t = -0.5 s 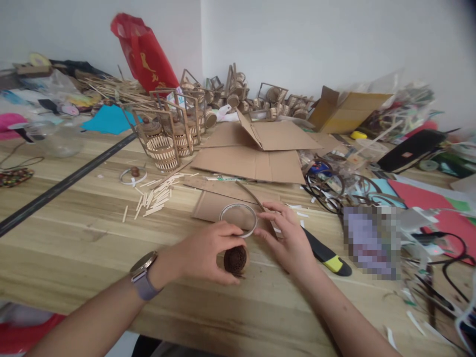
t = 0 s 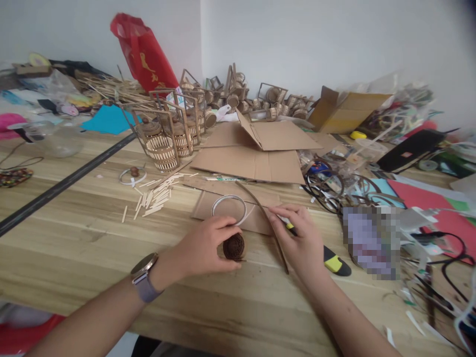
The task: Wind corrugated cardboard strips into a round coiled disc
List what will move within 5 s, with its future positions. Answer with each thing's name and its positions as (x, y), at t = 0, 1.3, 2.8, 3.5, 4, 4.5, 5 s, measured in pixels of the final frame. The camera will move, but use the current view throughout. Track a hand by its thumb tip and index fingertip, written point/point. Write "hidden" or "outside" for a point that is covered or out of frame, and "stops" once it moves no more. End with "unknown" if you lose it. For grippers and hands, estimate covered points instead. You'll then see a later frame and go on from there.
coiled cardboard disc: (234, 247) (237, 239) stops
thin roll of white tape: (229, 210) (238, 208) (250, 228) stops
small piece of white tape: hidden (273, 211) (249, 241) stops
left hand: (238, 266)/(242, 234) (244, 261)/(244, 230) (252, 264)/(244, 227) (253, 268)/(246, 231) (254, 269)/(248, 230) (254, 268)/(247, 231) (247, 259)/(249, 225)
right hand: (272, 217)/(265, 211) (277, 211)/(276, 213) (251, 240)/(252, 239) (246, 244)/(246, 237) (248, 245)/(250, 231) (249, 247)/(243, 238) (247, 245)/(242, 245)

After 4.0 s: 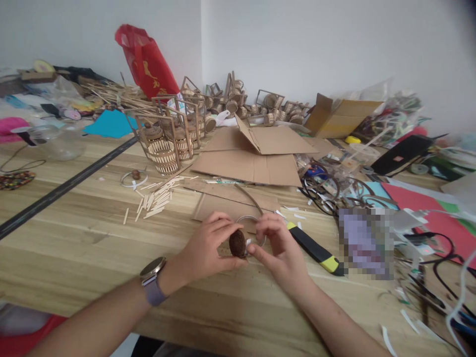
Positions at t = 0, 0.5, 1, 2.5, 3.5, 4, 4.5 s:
coiled cardboard disc: (237, 244) (237, 242) (237, 242) (238, 244) (233, 235) stops
small piece of white tape: (248, 243) (246, 245) (246, 244) (247, 246) (242, 233) stops
left hand: (253, 269)/(247, 231) (254, 267)/(246, 232) (247, 260)/(248, 226) (246, 261)/(251, 232) (236, 244)/(243, 220) stops
right hand: (247, 245)/(249, 231) (249, 247)/(243, 239) (247, 246)/(242, 245) (246, 252)/(243, 240) (245, 241)/(244, 249) stops

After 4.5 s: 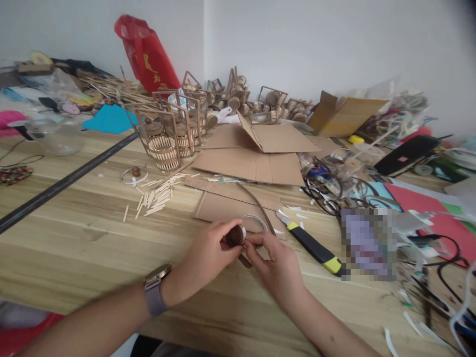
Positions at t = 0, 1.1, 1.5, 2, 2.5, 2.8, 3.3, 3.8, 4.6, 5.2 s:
coiled cardboard disc: (235, 236) (235, 236) (234, 234) (234, 235) (236, 238) (235, 240) (234, 240) (235, 237) (238, 234) (245, 239)
small piece of white tape: (243, 234) (244, 233) (244, 230) (244, 231) (246, 235) (251, 234) (315, 206) (313, 202) hidden hidden
left hand: (239, 245)/(244, 223) (238, 244)/(244, 222) (239, 243)/(242, 219) (236, 242)/(242, 220) (236, 244)/(244, 226) (235, 247)/(244, 225) (238, 251)/(245, 229) (241, 251)/(245, 226) (245, 245)/(246, 223) (249, 249)/(254, 229)
right hand: (249, 242)/(244, 248) (249, 242)/(246, 249) (251, 240)/(246, 243) (249, 241)/(246, 246) (252, 244)/(250, 252) (262, 235)/(260, 240) (318, 211)/(320, 214) (319, 205)/(313, 205) (255, 249)/(246, 253) (260, 250)/(250, 254)

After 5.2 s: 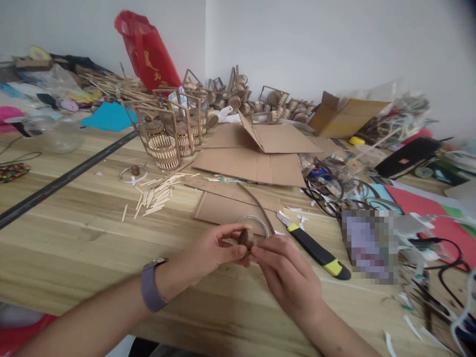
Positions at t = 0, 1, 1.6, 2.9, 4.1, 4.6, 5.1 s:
coiled cardboard disc: (245, 241) (243, 253) (242, 244) (242, 243) (228, 262) (216, 242) (219, 235)
long corrugated cardboard strip: (269, 219) (269, 219) (269, 219) (334, 260) (280, 271) (341, 254) (310, 218)
left hand: (250, 251)/(254, 231) (246, 261)/(254, 240) (255, 266)/(257, 231) (242, 243)/(254, 245) (230, 287)/(243, 278) (204, 240)/(228, 247) (213, 234)/(233, 237)
right hand: (261, 253)/(251, 256) (253, 259)/(267, 255) (248, 254)/(257, 249) (269, 250)/(253, 230) (276, 282)/(293, 291) unknown

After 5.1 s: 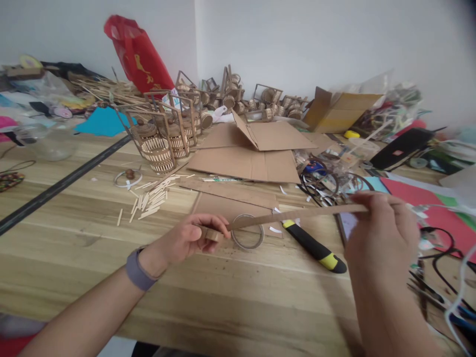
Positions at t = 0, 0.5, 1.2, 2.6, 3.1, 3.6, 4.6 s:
coiled cardboard disc: (210, 234) (222, 253) (232, 245) (226, 254) (228, 245) (227, 254) (227, 253)
long corrugated cardboard strip: (299, 213) (302, 244) (268, 248) (242, 263) (240, 256) (249, 232) (249, 232)
left hand: (204, 234)/(226, 236) (224, 264)/(238, 262) (235, 249)/(249, 243) (238, 264)/(234, 247) (248, 268)/(237, 229) (242, 283)/(245, 236) (244, 285)/(244, 233)
right hand: (389, 195)/(376, 205) (245, 248)/(237, 242) (250, 256)/(244, 249) (243, 268)/(238, 258) (252, 265)/(236, 251) (247, 266)/(240, 271) unknown

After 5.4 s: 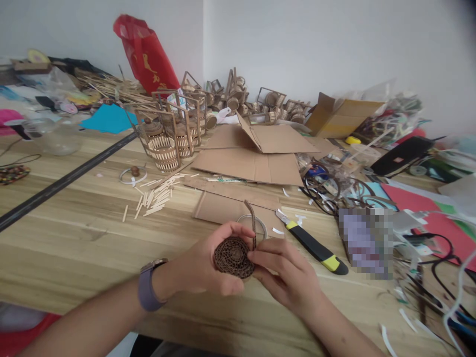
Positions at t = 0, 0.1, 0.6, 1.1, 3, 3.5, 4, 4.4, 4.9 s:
coiled cardboard disc: (234, 257) (233, 257) (231, 249) (230, 244) (235, 254) (234, 243) (234, 237) (231, 231) (224, 253)
long corrugated cardboard strip: (254, 231) (252, 230) (260, 241) (258, 254) (256, 230) (260, 228) (261, 223) (260, 218) (261, 260)
left hand: (247, 295)/(251, 240) (246, 293)/(251, 239) (243, 281)/(247, 233) (244, 270)/(244, 229) (247, 284)/(251, 231) (247, 257)/(248, 240) (248, 255)/(248, 222) (242, 248)/(243, 217) (227, 282)/(242, 250)
right hand: (254, 270)/(246, 259) (251, 281)/(245, 258) (280, 275)/(273, 282) (258, 254)/(249, 250) unknown

